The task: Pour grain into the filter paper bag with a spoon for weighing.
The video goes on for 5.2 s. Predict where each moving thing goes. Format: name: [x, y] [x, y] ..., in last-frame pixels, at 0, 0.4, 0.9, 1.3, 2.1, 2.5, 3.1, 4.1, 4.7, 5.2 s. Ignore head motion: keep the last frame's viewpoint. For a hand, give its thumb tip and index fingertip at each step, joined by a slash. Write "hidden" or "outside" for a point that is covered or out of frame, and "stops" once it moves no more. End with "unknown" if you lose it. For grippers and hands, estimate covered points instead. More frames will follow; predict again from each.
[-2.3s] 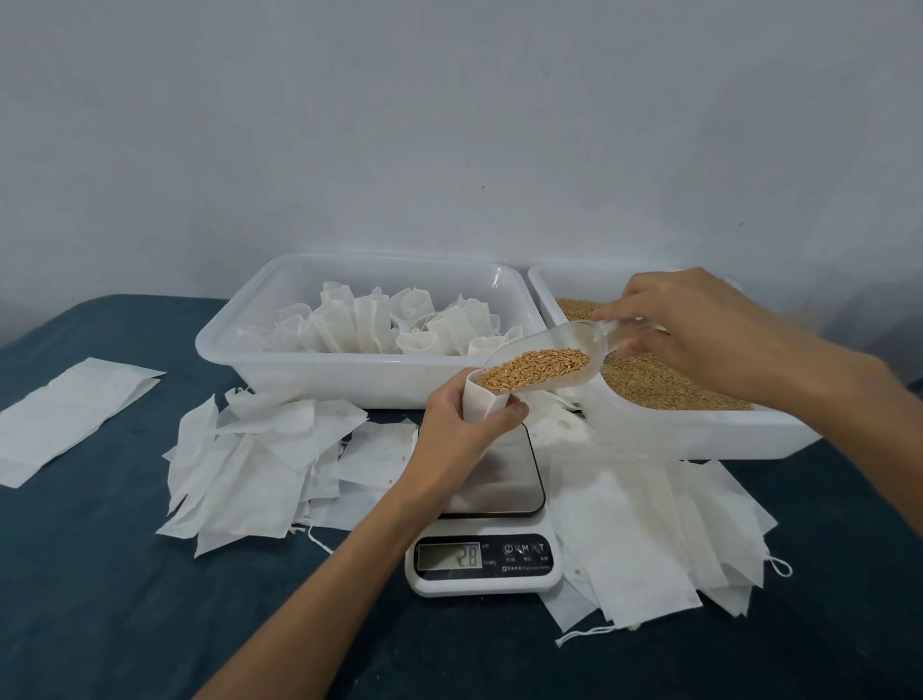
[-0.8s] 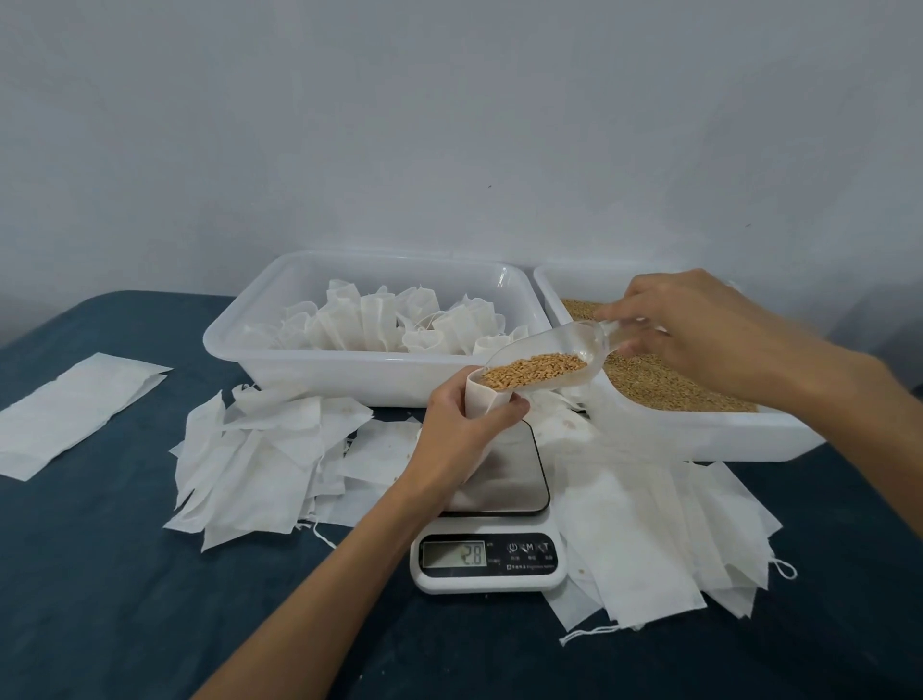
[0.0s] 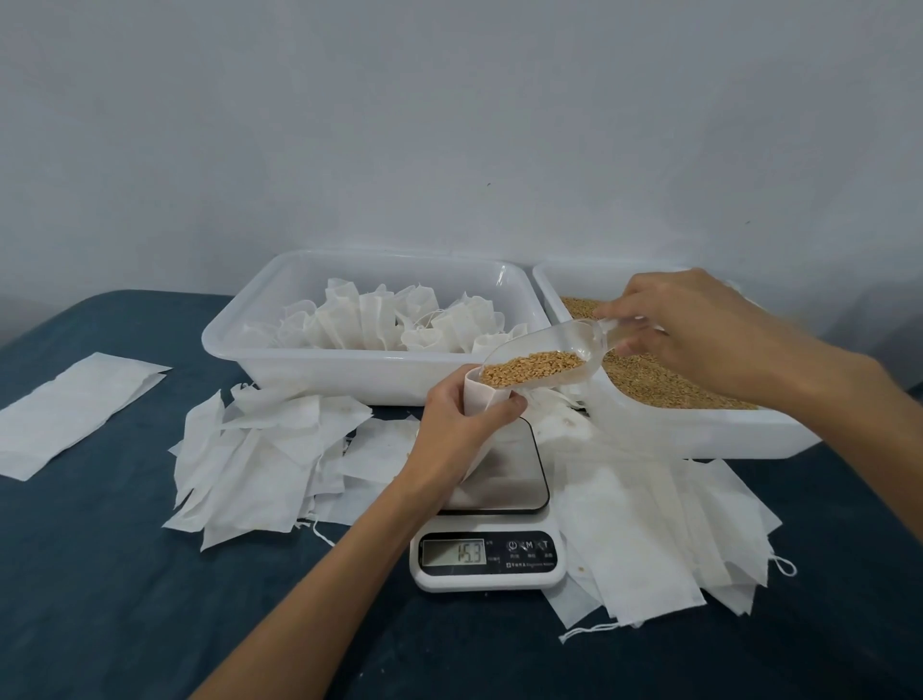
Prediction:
right hand: [620, 339]/[603, 335] [621, 336]/[606, 334] [627, 330]/[610, 332] [623, 331]/[607, 329] [627, 324]/[605, 326] [619, 336]/[604, 335] [628, 326]/[609, 325] [622, 335]/[603, 334] [630, 336]/[613, 337] [615, 366]/[613, 358]

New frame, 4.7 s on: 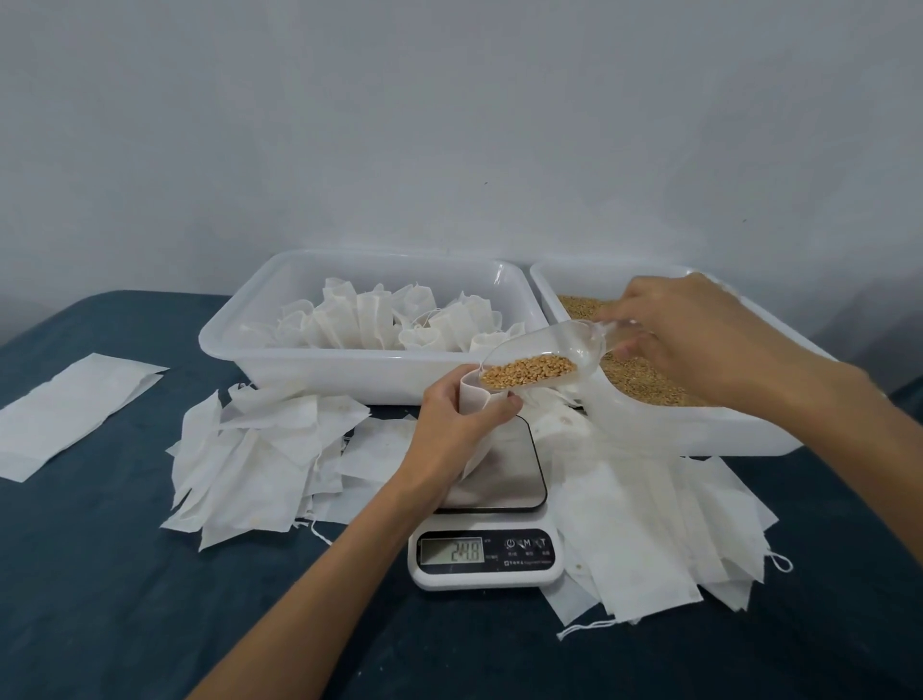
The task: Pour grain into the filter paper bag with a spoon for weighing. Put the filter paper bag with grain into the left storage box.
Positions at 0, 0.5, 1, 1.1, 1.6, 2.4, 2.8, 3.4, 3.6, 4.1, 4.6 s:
clear plastic scoop: [560, 355] [559, 362] [627, 341] [626, 355] [636, 364] [656, 383] stops
white filter paper bag: [477, 404] [477, 405] [480, 408] [479, 407] [478, 408] [449, 300] [487, 315] hidden hidden hidden hidden
white filter paper bag: hidden hidden hidden hidden hidden hidden hidden [611, 500] [611, 500] [606, 503] [523, 389]
left hand: [515, 397]/[506, 378] [515, 398]/[511, 376] [517, 398]/[506, 378] [514, 397]/[506, 376] [511, 401]/[503, 377] [448, 269]/[460, 271] [482, 315]/[482, 286] [579, 460]/[591, 449] [596, 450]/[601, 438] [594, 478]/[592, 477] [506, 374]/[511, 372]
right hand: [626, 334]/[610, 336] [611, 364]/[610, 357] [664, 366]/[673, 354] [667, 374]/[680, 375] [594, 336]/[587, 327] [597, 346]/[587, 333] [651, 329]/[641, 318] [650, 331]/[641, 319] [650, 331]/[641, 319] [649, 331]/[640, 319] [549, 367]/[546, 340]

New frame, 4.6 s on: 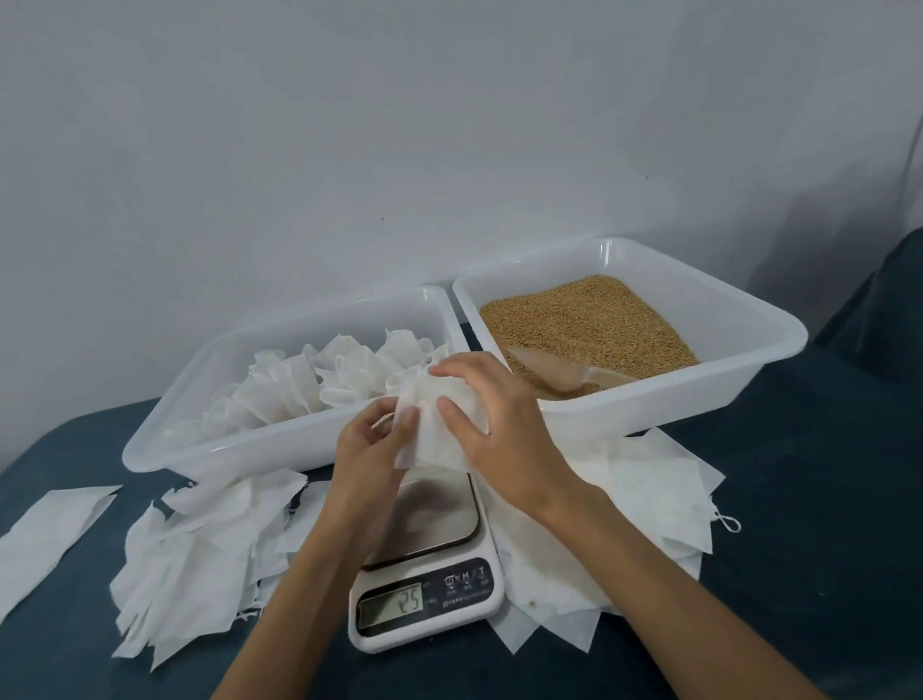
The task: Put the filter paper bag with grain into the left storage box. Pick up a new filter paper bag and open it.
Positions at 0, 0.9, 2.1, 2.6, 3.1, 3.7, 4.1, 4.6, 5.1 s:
white filter paper bag: [434, 420] [396, 423] [423, 396] [427, 435] [426, 440] [420, 405] [426, 414] [425, 414] [415, 425]
left hand: [416, 410]/[424, 405] [350, 417]/[364, 422] [368, 413]/[353, 411] [419, 424]/[426, 427] [412, 421]/[419, 430] [407, 420]/[410, 417] [411, 434]/[416, 421] [394, 421]/[397, 410] [381, 425]/[386, 410]
right hand: [443, 396]/[434, 370] [464, 386]/[455, 383] [449, 398]/[465, 413] [433, 424]/[425, 429] [432, 424]/[417, 426] [442, 395]/[437, 413] [448, 401]/[450, 401] [434, 404]/[449, 432] [432, 404]/[474, 445]

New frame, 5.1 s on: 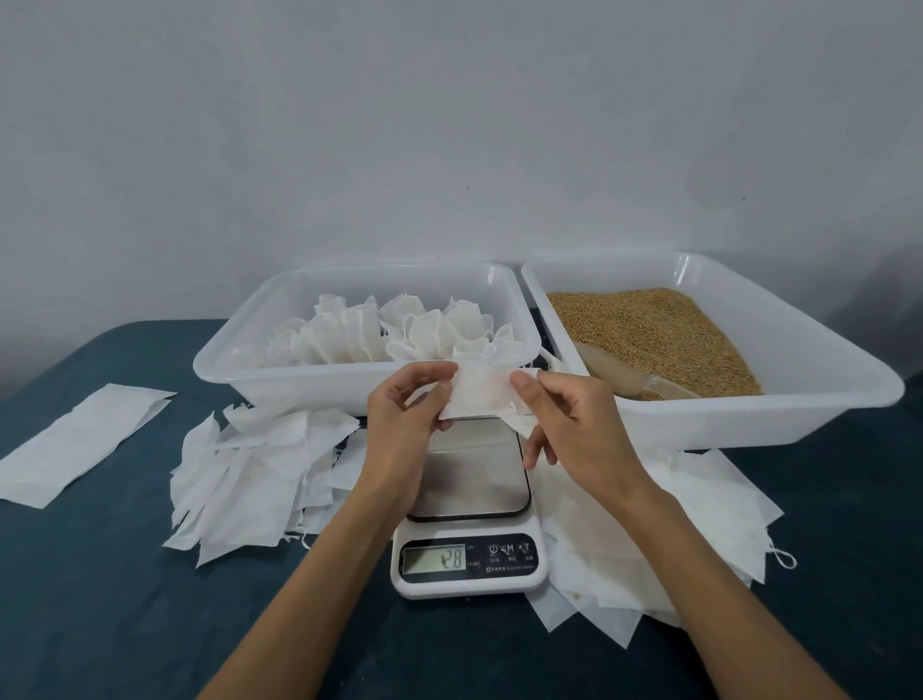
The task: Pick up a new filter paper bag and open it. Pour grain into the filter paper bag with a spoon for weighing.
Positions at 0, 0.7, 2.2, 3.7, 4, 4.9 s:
clear plastic scoop: [627, 377] hidden [608, 331] [576, 355] stops
white filter paper bag: [485, 393] [474, 418] [460, 402] [483, 412] [482, 413] [475, 414]
left hand: [447, 387]/[458, 372] [522, 414]/[509, 387] [501, 395]/[483, 389] [521, 410]/[503, 388] [521, 410]/[506, 387] [519, 407]/[495, 391]
right hand: [513, 375]/[547, 424] [435, 320]/[470, 407] [620, 341]/[637, 334] [620, 353]/[595, 326] [617, 344]/[589, 320] [617, 345]/[583, 319]

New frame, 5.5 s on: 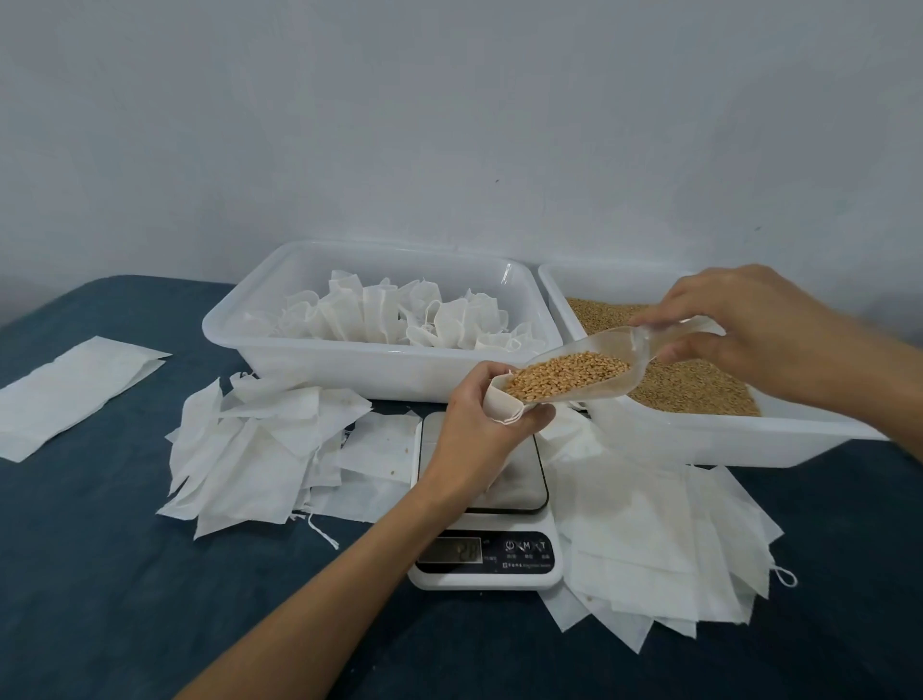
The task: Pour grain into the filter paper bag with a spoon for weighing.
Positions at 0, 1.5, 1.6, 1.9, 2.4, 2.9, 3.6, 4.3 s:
left hand: [547, 409]/[524, 385] [545, 409]/[526, 381] [545, 410]/[526, 377] [549, 409]/[530, 372] stops
right hand: [657, 353]/[625, 326] [649, 358]/[623, 333] [648, 358]/[622, 333] [647, 359]/[620, 338] [648, 349]/[622, 324] [651, 355]/[623, 327] [645, 369]/[625, 344] [643, 374]/[631, 354]

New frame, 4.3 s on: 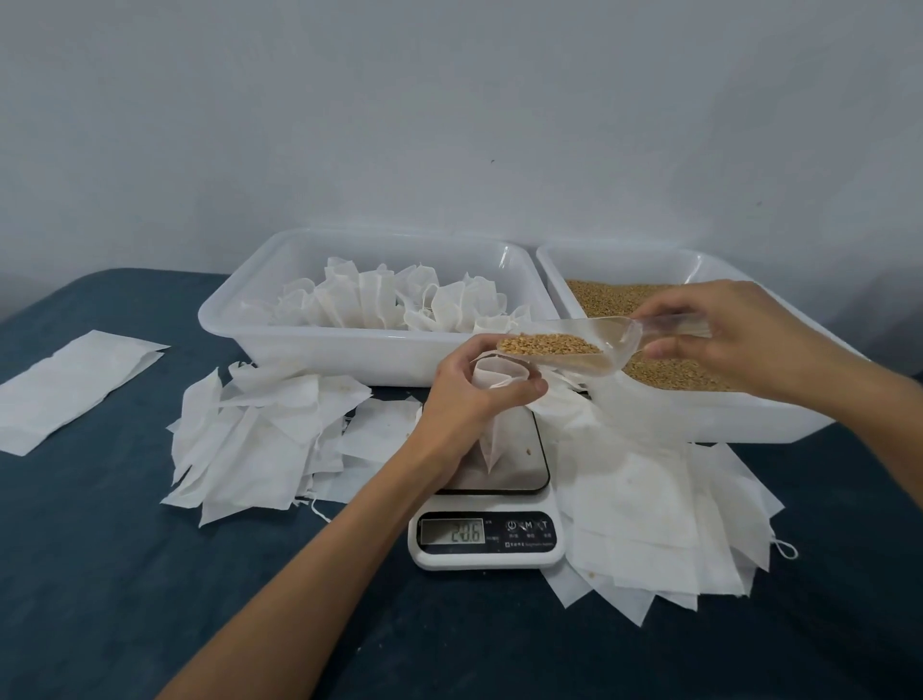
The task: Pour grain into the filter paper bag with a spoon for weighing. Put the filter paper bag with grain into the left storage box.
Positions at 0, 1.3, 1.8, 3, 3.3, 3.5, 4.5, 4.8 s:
clear plastic scoop: [586, 345] [737, 366] stops
white filter paper bag: [498, 404] [432, 304] [399, 303] hidden hidden hidden hidden hidden
left hand: [543, 387]/[526, 351] [418, 236]/[443, 263] [392, 270]/[395, 279] [548, 427]/[506, 391] [452, 387]/[453, 395] [396, 392]/[410, 395] [500, 340]/[517, 339] [496, 360]/[501, 359]
right hand: [643, 353]/[630, 332] [625, 303]/[614, 294] [648, 307]/[629, 300] [652, 311]/[634, 301] [653, 311]/[635, 301] [652, 312]/[635, 303] [543, 357]/[544, 327] [543, 363]/[542, 362]

